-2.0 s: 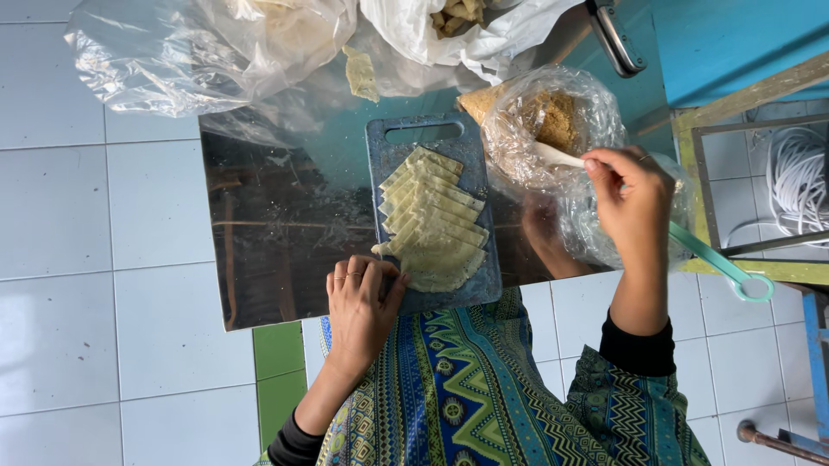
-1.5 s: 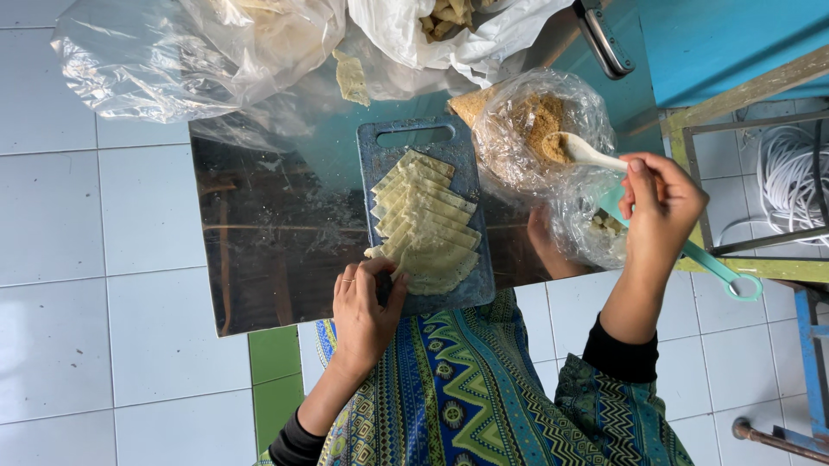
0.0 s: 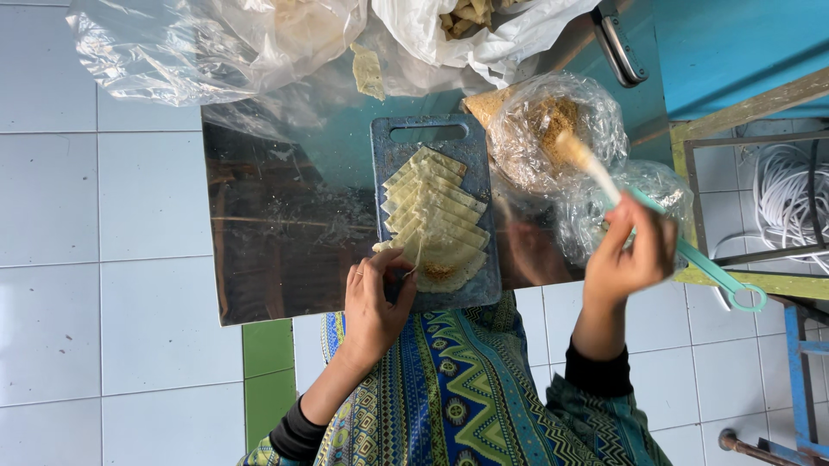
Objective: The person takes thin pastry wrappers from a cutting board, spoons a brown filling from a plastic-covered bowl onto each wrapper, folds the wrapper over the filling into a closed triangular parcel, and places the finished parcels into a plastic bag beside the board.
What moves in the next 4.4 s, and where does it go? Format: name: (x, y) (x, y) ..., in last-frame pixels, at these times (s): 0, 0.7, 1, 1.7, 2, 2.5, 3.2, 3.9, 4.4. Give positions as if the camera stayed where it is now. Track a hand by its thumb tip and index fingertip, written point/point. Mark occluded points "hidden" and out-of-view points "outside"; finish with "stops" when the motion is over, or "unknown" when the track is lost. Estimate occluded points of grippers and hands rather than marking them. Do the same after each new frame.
thin pale pastry wrapper: (443, 263) (443, 265) (440, 264) (431, 256) (435, 260) (438, 262) (437, 265) (435, 258) (434, 246)
left hand: (413, 275)/(399, 249) (420, 297)/(423, 279) (420, 300)/(427, 281) (425, 274)/(416, 256) (430, 288)/(424, 265) (431, 270)/(423, 264) (426, 267)/(412, 263) (426, 257)/(419, 253) (424, 243)/(410, 237)
right hand: (623, 202)/(625, 195) (472, 268)/(483, 264) (452, 283)/(471, 262) (444, 272)/(448, 257) (450, 277)/(452, 262) (447, 261)/(459, 261) (449, 265)/(457, 257) (452, 260)/(456, 249) (455, 255)/(450, 240)

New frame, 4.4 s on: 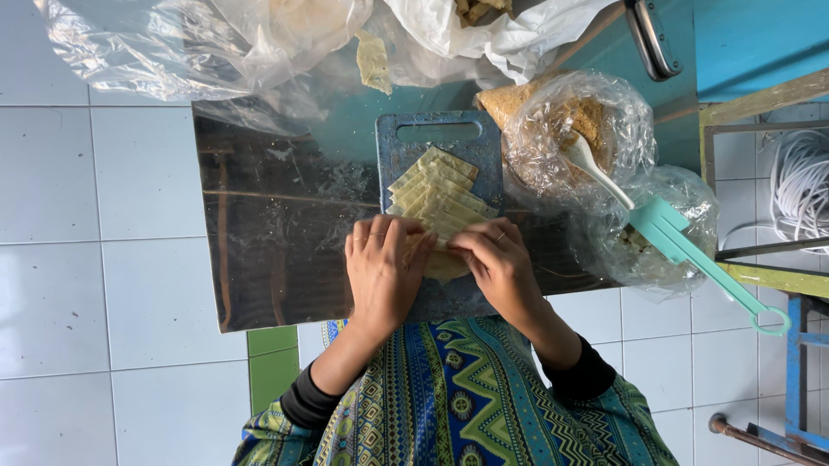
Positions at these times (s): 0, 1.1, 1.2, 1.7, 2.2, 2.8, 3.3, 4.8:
white plastic spoon: (597, 172) (597, 172) (597, 172) (597, 172) (597, 172) (597, 172) (597, 172) (620, 151)
thin pale pastry wrapper: (440, 242) (457, 217) (492, 159) hidden hidden hidden hidden hidden
thin pale pastry wrapper: hidden (449, 247) (449, 247) (441, 239) (437, 244) (522, 211) (459, 266) (455, 271)
left hand: (430, 240)/(415, 233) (452, 263)/(411, 205) (444, 258)/(406, 207) (402, 244)/(407, 231) (397, 244)/(400, 229) (399, 246)/(408, 239) (411, 258)/(404, 248) (433, 269)/(415, 251)
right hand: (461, 251)/(457, 237) (485, 220)/(482, 209) (523, 164)/(526, 155) (432, 279)/(436, 265) (425, 269)/(430, 251) (560, 204)/(555, 194) (525, 231)/(535, 229) (642, 166)/(641, 158)

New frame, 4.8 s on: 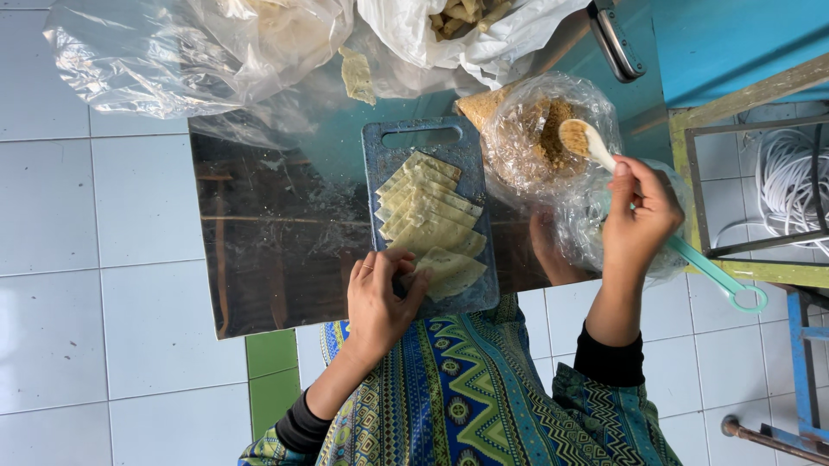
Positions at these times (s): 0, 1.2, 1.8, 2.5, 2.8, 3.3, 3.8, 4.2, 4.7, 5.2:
white plastic spoon: (597, 150) (546, 212) (451, 279) (570, 197) (577, 155) (583, 160) stops
thin pale pastry wrapper: (447, 273) (430, 275) (430, 273) (432, 276) (436, 275) (434, 274) (428, 270) stops
left hand: (426, 273)/(407, 256) (432, 321)/(423, 293) (397, 281)/(382, 277) (403, 286)/(388, 285) (416, 305)/(391, 283) (409, 305)/(409, 279) (412, 297)/(416, 286) (412, 286)/(405, 274) (422, 281)/(411, 272) (414, 280)/(405, 273)
right hand: (619, 164)/(618, 156) (580, 224)/(577, 213) (472, 286)/(472, 277) (598, 217)/(601, 216) (575, 196)/(580, 188) (461, 282)/(468, 270) (434, 306)/(433, 284) (431, 285)/(443, 272) (436, 282)/(442, 272) (440, 276)/(441, 267)

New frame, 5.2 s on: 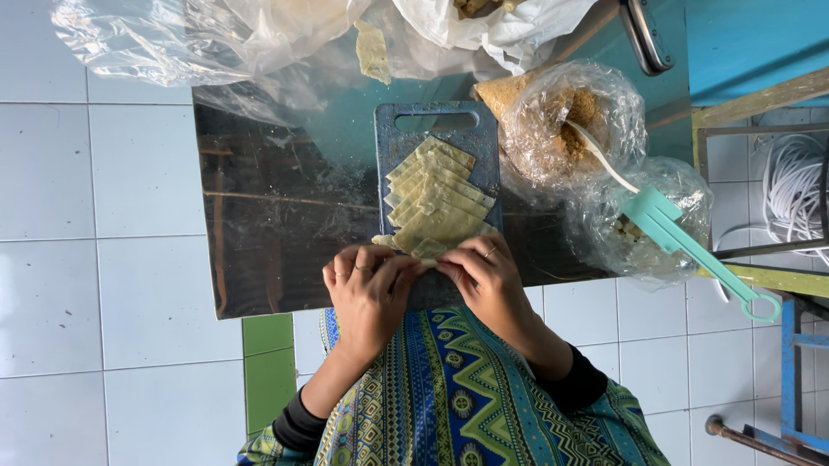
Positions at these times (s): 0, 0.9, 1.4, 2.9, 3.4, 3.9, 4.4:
white plastic spoon: (601, 157) (601, 157) hidden (465, 223) (469, 223) (629, 130) (608, 147)
thin pale pastry wrapper: (429, 258) (425, 241) (647, 14) hidden hidden hidden hidden
left hand: (418, 269)/(410, 262) (414, 233)/(401, 222) (419, 245)/(408, 238) (449, 251)/(407, 206) (432, 241)/(406, 206) (415, 250)/(400, 213) (423, 266)/(427, 243)
right hand: (444, 267)/(446, 258) (460, 262)/(441, 240) (624, 47)/(643, 51) (478, 227)/(468, 210) (482, 225)/(473, 210) (629, 141)/(634, 125) (476, 244)/(497, 236)

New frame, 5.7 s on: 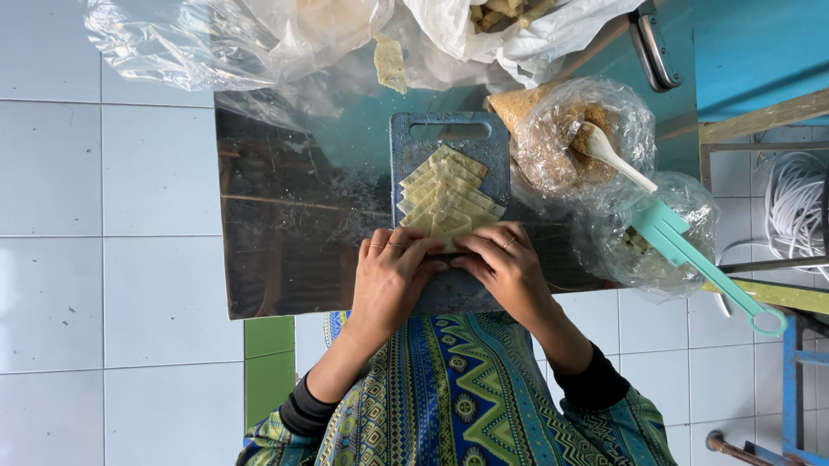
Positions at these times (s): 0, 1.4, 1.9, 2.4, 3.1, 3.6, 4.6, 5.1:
thin pale pastry wrapper: (448, 238) (446, 229) (446, 227) (448, 231) (445, 231) (444, 252) (449, 274) (447, 272)
left hand: (438, 266)/(435, 247) (433, 224)/(423, 221) (436, 237)/(433, 223) (433, 246)/(427, 240) (433, 245)/(421, 218) (422, 265)/(441, 242) (437, 285)/(425, 275) (441, 284)/(432, 276)
right hand: (461, 253)/(463, 237) (457, 227)/(464, 221) (463, 237)/(462, 221) (468, 246)/(469, 234) (464, 245)/(469, 236) (462, 265)/(461, 260) (468, 276)/(480, 268) (461, 283)/(464, 272)

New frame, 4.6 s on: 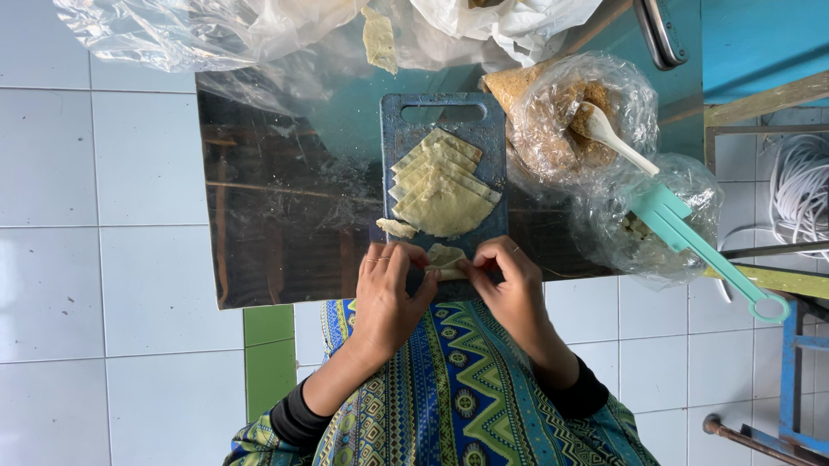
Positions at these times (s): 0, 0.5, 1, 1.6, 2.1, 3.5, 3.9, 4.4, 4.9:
white plastic spoon: (618, 142) (618, 142) (618, 142) (618, 142) (618, 142) (613, 141) (607, 141) (622, 144) (511, 246)
thin pale pastry wrapper: (446, 261) (443, 260) (440, 257) (444, 235) hidden hidden hidden hidden hidden
thin pale pastry wrapper: (447, 208) (447, 208) (447, 208) (447, 208) (447, 208) (462, 248) stops
left hand: (434, 273)/(421, 263) (437, 272)/(428, 263) (433, 264)/(427, 255) (417, 212)/(406, 194) (415, 200)/(406, 197) (446, 257)/(423, 238) (444, 272)/(428, 258) (439, 262)/(424, 255) (439, 257)/(427, 247)
right hand: (465, 263)/(477, 255) (458, 270)/(461, 259) (459, 267)/(459, 257) (469, 240)/(460, 214) (462, 162)/(470, 150) (614, 159)/(623, 148) (610, 160)/(621, 154) (647, 157)/(647, 153) (545, 251)/(542, 242)

